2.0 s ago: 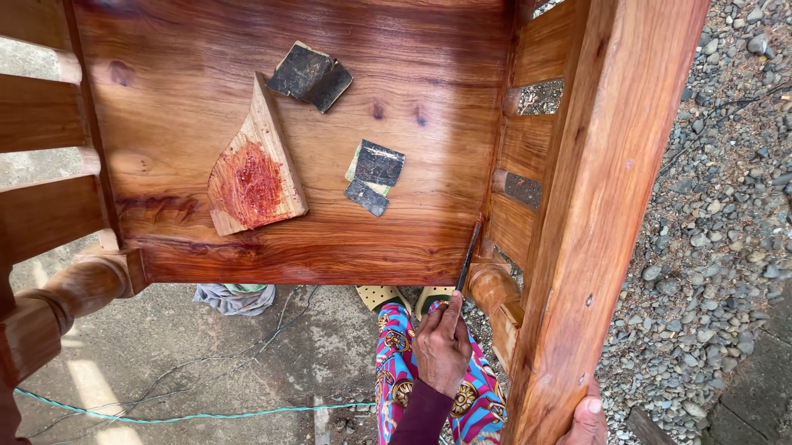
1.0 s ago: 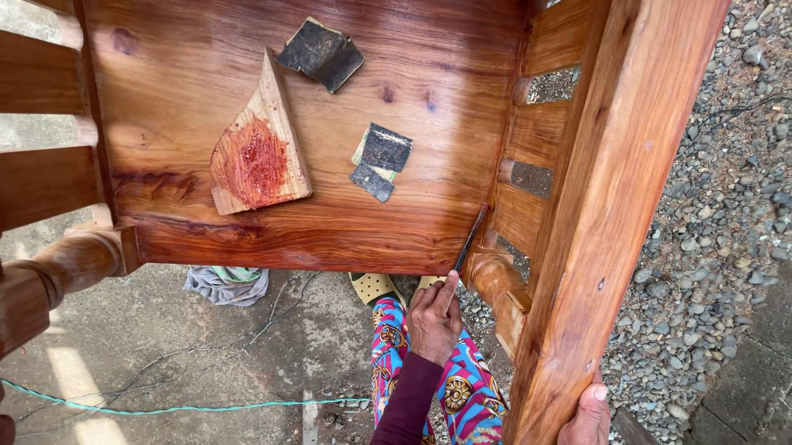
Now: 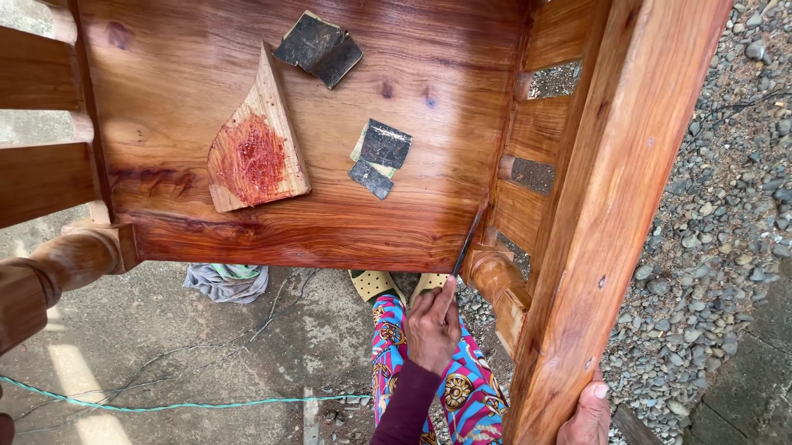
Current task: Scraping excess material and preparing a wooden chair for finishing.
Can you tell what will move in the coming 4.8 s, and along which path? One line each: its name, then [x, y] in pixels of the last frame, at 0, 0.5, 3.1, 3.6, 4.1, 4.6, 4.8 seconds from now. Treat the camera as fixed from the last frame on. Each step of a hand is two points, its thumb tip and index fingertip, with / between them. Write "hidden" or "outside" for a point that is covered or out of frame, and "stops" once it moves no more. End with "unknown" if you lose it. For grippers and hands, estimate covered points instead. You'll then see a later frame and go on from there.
narrow metal chisel with wooden handle: [462, 257] [465, 247] [484, 177] [488, 158] [487, 135] [362, 298] [271, 338]
left hand: [449, 301]/[451, 273] [455, 287]/[455, 260] [480, 223]/[477, 196] [484, 207]/[480, 179] [483, 184]/[480, 154] [367, 326]/[354, 299] [278, 373]/[267, 343]

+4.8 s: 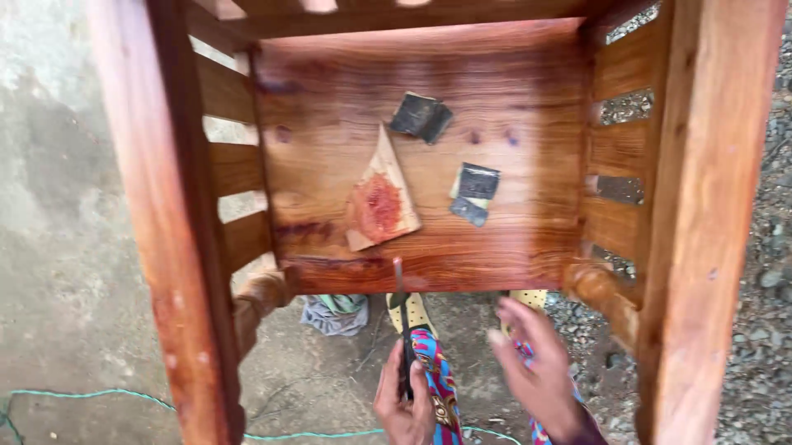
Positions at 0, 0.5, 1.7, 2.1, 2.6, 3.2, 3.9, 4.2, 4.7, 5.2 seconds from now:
narrow metal chisel with wooden handle: [406, 336] [346, 369] [425, 354] [450, 333] [439, 319] [407, 345] [395, 331] [425, 292] [542, 270] [546, 288]
triangular wood scrap with red putty: [381, 201] [360, 199] [482, 333] [480, 302] [494, 301] [493, 297] [480, 297] [432, 266] [457, 240] [471, 240]
left hand: [416, 364]/[403, 341] [353, 392]/[348, 378] [415, 369]/[417, 356] [438, 345]/[449, 322] [414, 351]/[440, 320] [408, 349]/[414, 335] [395, 342]/[396, 324] [409, 318]/[416, 282] [518, 281]/[541, 254] [555, 265]/[553, 239]
right hand: [503, 340]/[514, 306] [349, 163]/[393, 144] [534, 332]/[517, 324] [533, 303]/[517, 296] [550, 299]/[534, 290] [550, 295]/[530, 288] [533, 298]/[519, 289] [481, 273]/[470, 265] [496, 275]/[500, 257] [549, 322]/[557, 292]

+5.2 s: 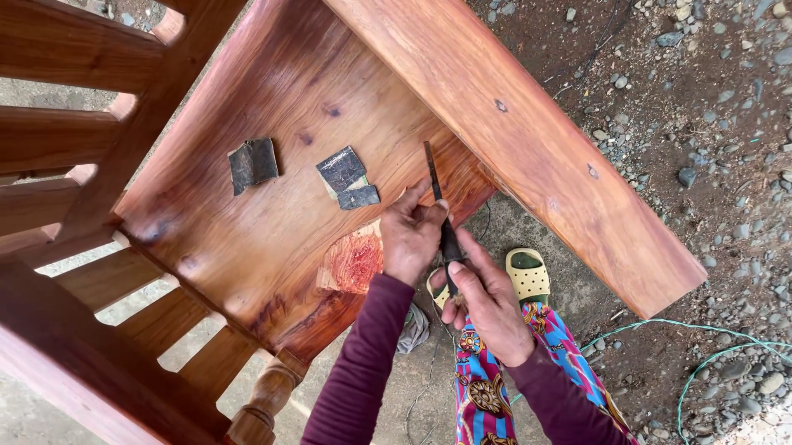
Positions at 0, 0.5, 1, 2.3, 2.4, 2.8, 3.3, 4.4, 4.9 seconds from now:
narrow metal chisel with wooden handle: [447, 232] [472, 207] [478, 202] [486, 213] [489, 228] [504, 284] [469, 283] [470, 240] [474, 212]
left hand: [441, 205]/[429, 180] [463, 173]/[451, 159] [467, 165]/[456, 154] [470, 178]/[463, 165] [470, 192]/[466, 183] [444, 239]/[438, 204] [468, 258]/[472, 232] [472, 229]/[485, 209] [482, 217]/[487, 200]
right hand: [455, 270]/[458, 229] [477, 244]/[483, 199] [483, 233]/[485, 191] [492, 243]/[492, 204] [498, 256]/[495, 218] [513, 324]/[513, 279] [589, 347]/[587, 287] [679, 245]/[649, 193] [674, 248]/[644, 188]

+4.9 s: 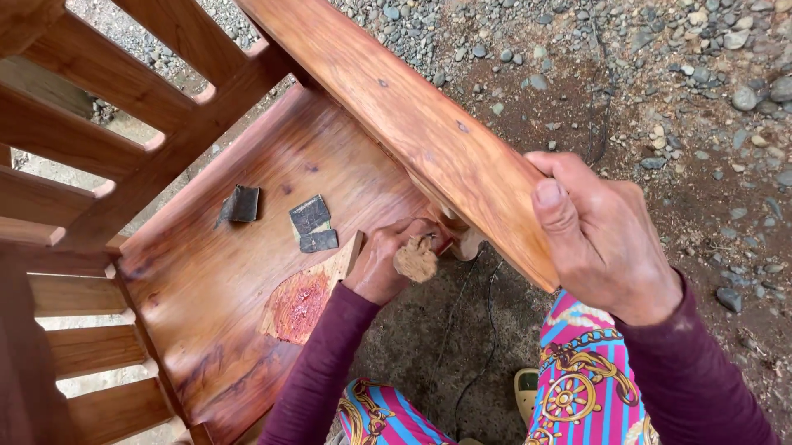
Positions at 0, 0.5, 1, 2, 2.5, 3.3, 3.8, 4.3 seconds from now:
narrow metal chisel with wooden handle: [426, 247] [422, 253] [426, 260] [426, 264] [426, 269] [406, 233] [410, 241] [427, 245]
left hand: [436, 255]/[437, 234] [428, 260]/[437, 233] [434, 265]/[443, 241] [428, 266]/[441, 240] [440, 261]/[443, 246] [421, 232]/[425, 212] [425, 242]/[431, 223] [432, 250]/[440, 229]
right hand: [540, 184]/[530, 160] [557, 183]/[536, 162] [558, 181]/[535, 165] [554, 181]/[529, 167] [553, 180]/[528, 166] [562, 182]/[533, 164] [564, 181]/[537, 162] [570, 181]/[539, 161]

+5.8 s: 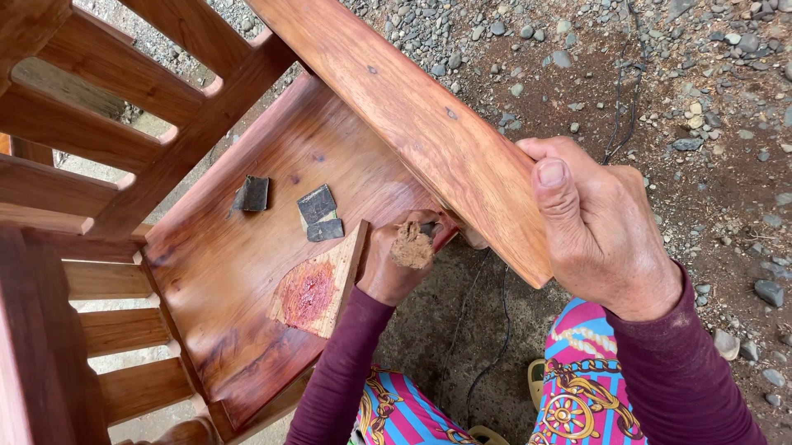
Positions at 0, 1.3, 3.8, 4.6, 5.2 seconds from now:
narrow metal chisel with wooden handle: [423, 235] [422, 247] outside [380, 434] [383, 422]
triangular wood scrap with red putty: [318, 288] [318, 288] [318, 288] [352, 342] [370, 357]
left hand: [427, 243]/[436, 220] [431, 255]/[436, 231] outside/[357, 416] outside/[380, 438] [386, 437]/[390, 423]

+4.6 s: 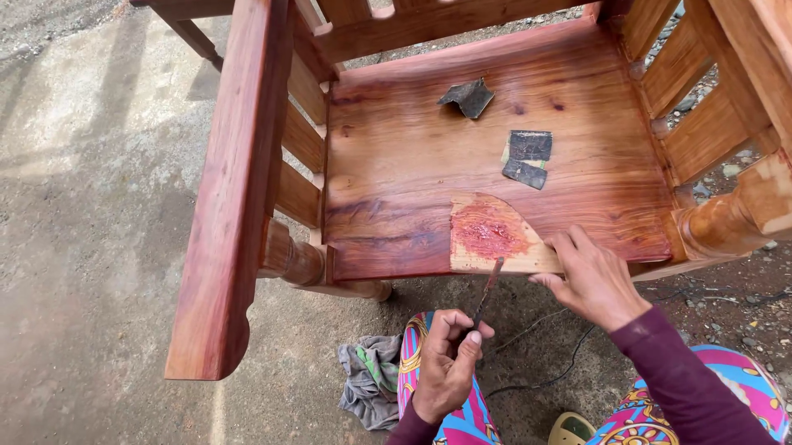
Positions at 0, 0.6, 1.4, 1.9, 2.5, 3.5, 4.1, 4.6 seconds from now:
narrow metal chisel with wooden handle: [474, 321] [453, 316] [466, 307] [469, 302] [479, 321] [488, 314] [476, 333] [491, 317]
triangular wood scrap with red putty: [496, 237] [498, 259] [539, 264] [538, 262] [529, 269] stops
left hand: [476, 335]/[471, 325] [452, 328]/[457, 321] [461, 308]/[455, 332] [465, 302]/[464, 326] [481, 321]/[468, 340] [489, 318]/[488, 307] [474, 340]/[473, 334] [473, 341]/[488, 306]
right hand: [535, 281]/[551, 243] [514, 317]/[509, 278] [594, 312]/[603, 284] [608, 298]/[601, 258] [587, 300]/[579, 251] [587, 295]/[579, 247] stops

